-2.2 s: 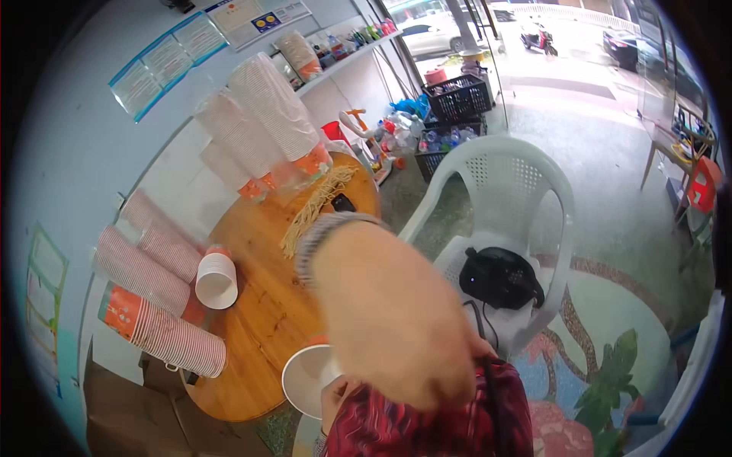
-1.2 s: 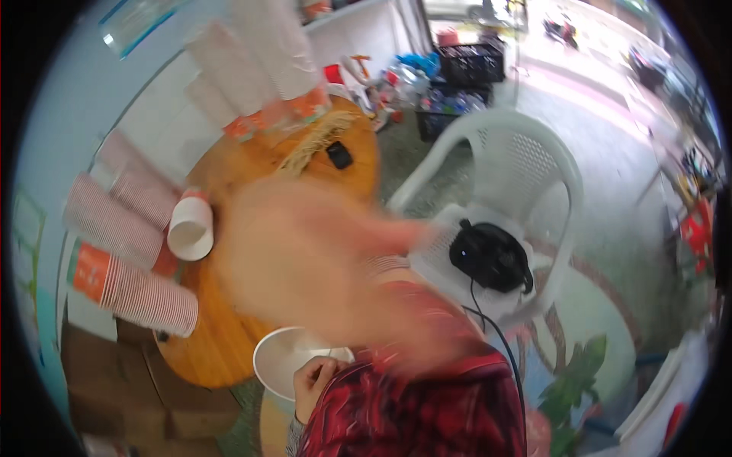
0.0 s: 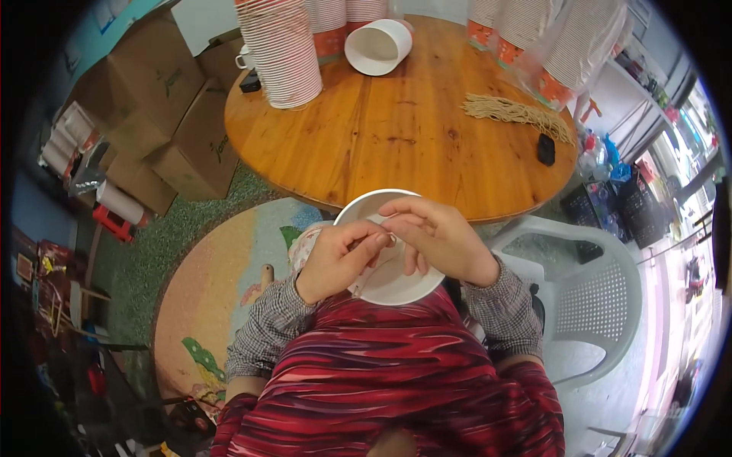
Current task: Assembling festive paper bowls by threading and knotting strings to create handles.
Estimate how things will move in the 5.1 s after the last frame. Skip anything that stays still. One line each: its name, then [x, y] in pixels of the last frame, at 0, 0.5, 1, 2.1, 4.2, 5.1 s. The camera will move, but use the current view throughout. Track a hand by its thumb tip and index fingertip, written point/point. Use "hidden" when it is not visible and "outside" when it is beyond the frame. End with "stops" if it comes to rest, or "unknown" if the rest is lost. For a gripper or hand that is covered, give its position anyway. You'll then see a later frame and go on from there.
orange printed paper bowl: [389, 249] [391, 249] [388, 251] [388, 243] [377, 194] [402, 142]
piece of twine: [389, 238] [405, 245] [419, 250] [451, 233] [422, 235] [436, 181]
left hand: [383, 237]/[389, 244] [382, 233]/[394, 248] [414, 237]/[407, 249] [435, 255]/[429, 216] [399, 259]/[419, 233] [427, 169]/[425, 165]
right hand: [398, 226]/[387, 216] [414, 249]/[415, 248] [426, 247]/[429, 244] [467, 223]/[462, 220] [432, 228]/[432, 226] [444, 172]/[443, 166]

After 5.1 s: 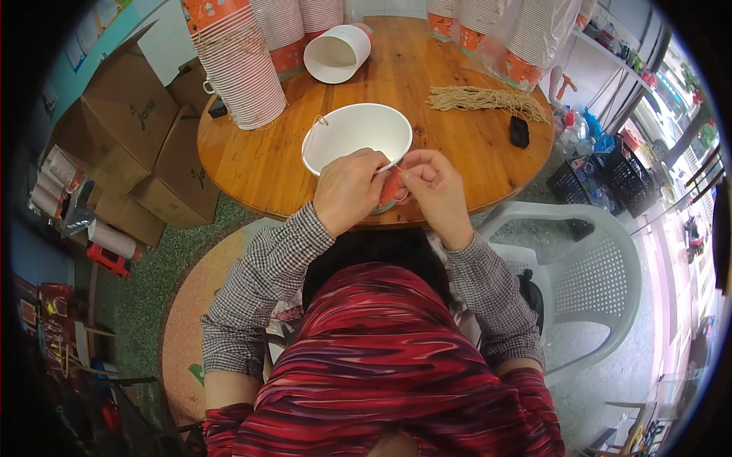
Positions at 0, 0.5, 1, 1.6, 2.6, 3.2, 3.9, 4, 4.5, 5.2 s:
orange printed paper bowl: [359, 149] [380, 151] [382, 156] [391, 143] [377, 165] [366, 151] [384, 170] stops
piece of twine: [399, 183] [400, 181] [390, 192] [383, 180] [385, 164] [387, 164] [371, 162] [370, 161] [375, 163] [376, 170]
left hand: [387, 172]/[385, 168] [400, 172]/[396, 172] [381, 222]/[371, 202] [381, 190]/[371, 184] [371, 143]/[376, 135] [385, 157]/[393, 158] [361, 155]/[358, 154] [360, 153]/[358, 148] [362, 159]/[368, 149] [378, 151]/[372, 147]
right hand: [405, 173]/[405, 166] [409, 162]/[405, 153] [413, 172]/[412, 167] [400, 162]/[402, 164] [402, 150]/[399, 146] [397, 159]/[395, 151] [383, 156]/[380, 154] [384, 155]/[381, 155] [386, 150]/[383, 149] [387, 145]/[382, 141]

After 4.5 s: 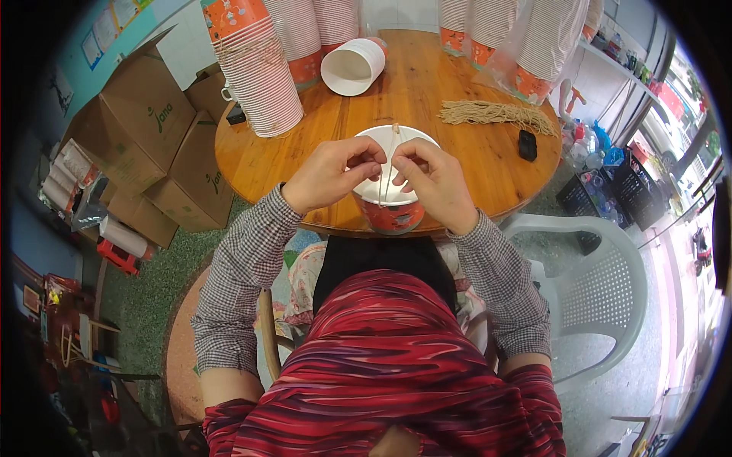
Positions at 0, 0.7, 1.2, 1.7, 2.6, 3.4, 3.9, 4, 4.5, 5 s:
orange printed paper bowl: [393, 181] [393, 182] [383, 188] [379, 185] [383, 182] [382, 177] [365, 178] [362, 178] [374, 184] [388, 186]
piece of twine: [388, 174] [388, 180] [395, 186] [389, 176] [383, 169] [371, 174] [348, 157] [348, 157] [355, 163] [362, 154]
left hand: [376, 169]/[382, 160] [391, 162]/[385, 159] [397, 170]/[391, 175] [379, 184]/[383, 185] [369, 158]/[382, 167] [361, 163]/[359, 159] [343, 149]/[352, 158] [340, 142]/[353, 146] [358, 153]/[366, 156] [359, 151]/[364, 151]
right hand: [398, 161]/[395, 160] [399, 157]/[395, 153] [398, 162]/[397, 166] [402, 161]/[404, 161] [404, 172]/[403, 164] [383, 193]/[381, 185] [380, 149]/[378, 144] [375, 155]/[372, 148] [368, 144]/[361, 139] [372, 154]/[375, 151]

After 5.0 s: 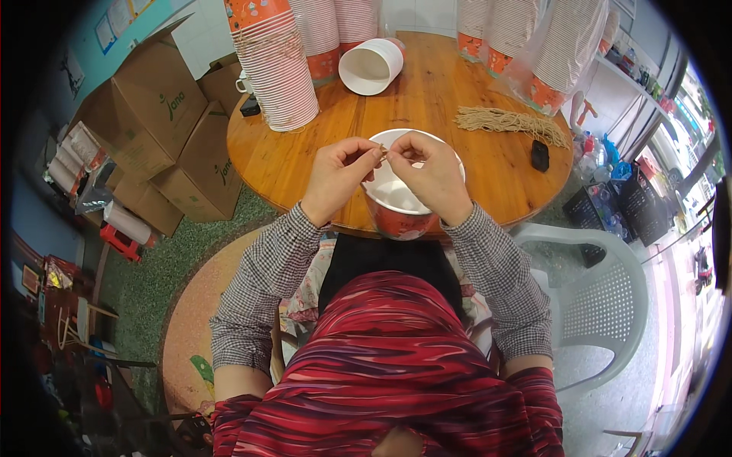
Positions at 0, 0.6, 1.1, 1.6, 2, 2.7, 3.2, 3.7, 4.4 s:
piece of twine: [382, 154] [384, 157] [375, 158] [378, 161] [377, 161] [377, 163] [384, 149] [399, 159] [428, 192]
left hand: [380, 151]/[384, 152] [381, 157]/[380, 150] [366, 148]/[374, 154] [373, 157]/[379, 159] [367, 156]/[371, 156] [364, 161]/[365, 162] [384, 158]/[386, 156] [366, 178]/[366, 181] [379, 220]/[382, 206]
right hand: [392, 155]/[395, 152] [394, 156]/[393, 153] [387, 158]/[388, 149] [390, 160]/[390, 151] [393, 163]/[393, 157] [397, 162]/[398, 158] [394, 147]/[396, 145] [434, 134]/[432, 117] [472, 154]/[469, 154]

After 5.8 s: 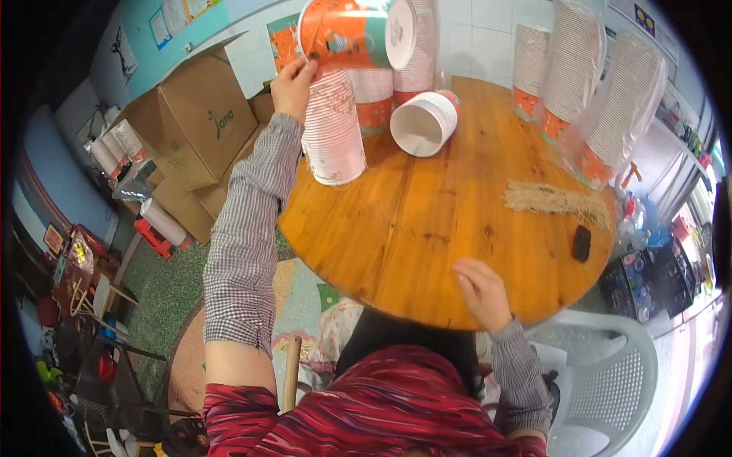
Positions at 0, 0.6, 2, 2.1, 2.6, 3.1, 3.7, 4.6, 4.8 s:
orange printed paper bowl: [355, 32] [307, 17] [309, 42] [306, 41] [306, 41] [324, 40] [325, 43] [321, 38] [321, 38]
tall stack of paper bowls with twine handles: [328, 120] [328, 120] [328, 120] [328, 120] [326, 114] [343, 115] [343, 120] [332, 111] [335, 114]
left hand: [314, 62]/[316, 62] [277, 41]/[282, 50] [272, 27]/[272, 22] [246, 72]/[250, 72] [303, 147]/[303, 145] [305, 119]/[320, 119] [349, 166]/[327, 147] [359, 162]/[353, 143] [314, 122]/[307, 108]
right hand: [465, 275]/[462, 267] [475, 265]/[471, 257] [471, 229]/[466, 224] [470, 229]/[466, 223] [453, 211]/[448, 206] [381, 114]/[380, 113] [390, 120]/[389, 120] [354, 78]/[353, 71] [368, 70]/[361, 63]

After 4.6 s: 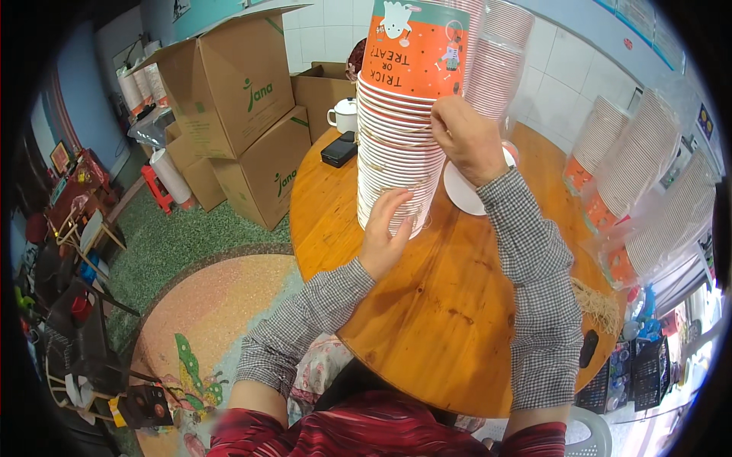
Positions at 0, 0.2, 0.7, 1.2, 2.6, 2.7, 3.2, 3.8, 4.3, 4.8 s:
orange printed paper bowl: [415, 51] [415, 51] [415, 51] [415, 51] [409, 57] [388, 58] [362, 51] [347, 47] [350, 42] [350, 42]
tall stack of paper bowls with twine handles: [401, 154] [404, 160] [404, 160] [404, 160] [397, 155] [380, 155] [360, 148] [346, 141] stops
short stack of paper bowls: [472, 186] [472, 186] [472, 186] [472, 186] [472, 186] [472, 186] [472, 186] [472, 186] [482, 173] [483, 179]
left hand: [409, 219]/[411, 194] [372, 154]/[368, 133] [404, 132]/[409, 115] [425, 127]/[433, 112] [382, 217]/[362, 190] [364, 210]/[345, 186] [317, 172]/[314, 167] [306, 169]/[314, 166] [426, 214]/[423, 202] [445, 184]/[439, 182]
right hand: [441, 120]/[444, 112] [460, 116]/[456, 104] [456, 117]/[457, 107] [444, 117]/[449, 114] [419, 214]/[435, 184] [402, 220]/[418, 187] [375, 226]/[388, 198] [368, 243]/[371, 213] [483, 213]/[493, 213] [496, 213]/[501, 217]

